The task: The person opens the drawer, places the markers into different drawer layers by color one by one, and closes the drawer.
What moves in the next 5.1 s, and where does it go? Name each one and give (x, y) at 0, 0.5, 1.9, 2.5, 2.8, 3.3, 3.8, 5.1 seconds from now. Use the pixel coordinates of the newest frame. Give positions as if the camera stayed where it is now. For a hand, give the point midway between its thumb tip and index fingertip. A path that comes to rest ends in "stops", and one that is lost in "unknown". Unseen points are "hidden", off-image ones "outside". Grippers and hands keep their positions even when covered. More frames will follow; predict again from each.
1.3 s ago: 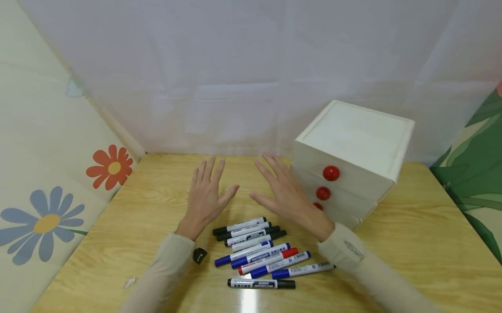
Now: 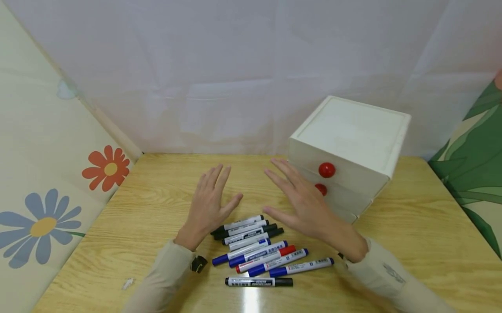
right hand: (268, 190) (277, 191) (321, 179) (341, 174) (346, 176) (358, 173) (367, 174) (387, 178)

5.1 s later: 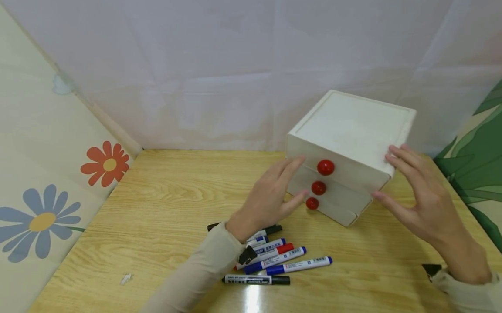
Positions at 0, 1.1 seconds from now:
left hand: (313, 175) (323, 171)

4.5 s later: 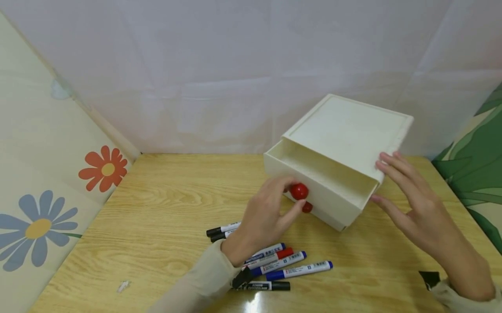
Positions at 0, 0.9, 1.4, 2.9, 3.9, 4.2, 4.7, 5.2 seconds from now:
white drawer with red knob: (319, 177) (316, 181) (314, 183) stops
left hand: (307, 193) (304, 199) (299, 204) (294, 209) (273, 208) (266, 211) (250, 212) (241, 217)

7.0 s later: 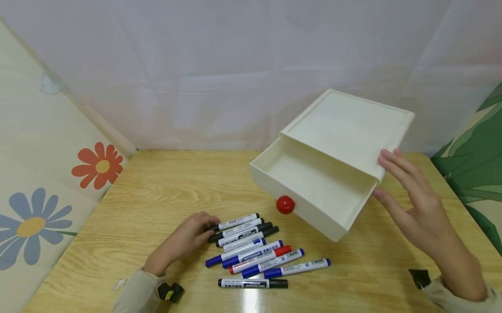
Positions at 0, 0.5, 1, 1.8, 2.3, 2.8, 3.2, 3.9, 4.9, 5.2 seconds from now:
white marker with black cap: (231, 223) (232, 222) (231, 221) (230, 214) (231, 210) (235, 207) (232, 202) (240, 193) (265, 180) (273, 178)
left hand: (219, 230) (220, 231) (219, 228) (215, 217) (214, 214) (215, 210) (213, 204) (218, 192) (239, 179) (247, 174)

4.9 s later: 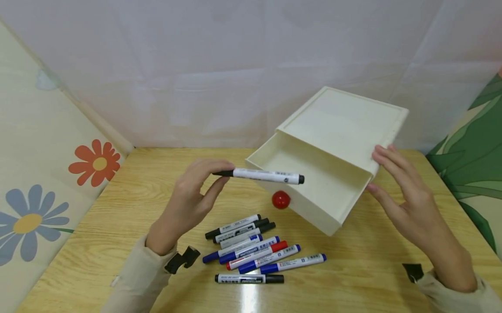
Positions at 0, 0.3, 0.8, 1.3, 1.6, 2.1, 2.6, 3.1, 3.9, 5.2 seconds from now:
white marker with black cap: (260, 176) (268, 174) (283, 173) (292, 180) (296, 182) (294, 182) (294, 179) (298, 189) hidden hidden
left hand: (235, 175) (243, 170) (258, 166) (268, 166) (274, 167) (279, 162) (278, 162) (279, 164) (265, 162) (239, 176)

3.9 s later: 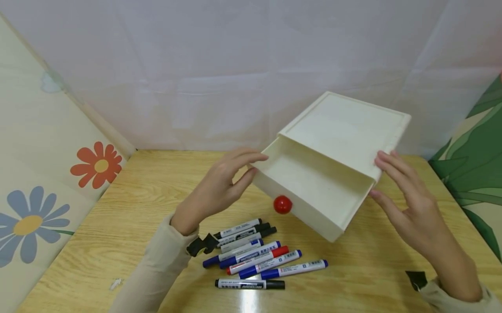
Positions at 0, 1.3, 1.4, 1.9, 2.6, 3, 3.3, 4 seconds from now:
left hand: (266, 165) (240, 179) (240, 180) (235, 190) (232, 198) (230, 203) (230, 208) (227, 215)

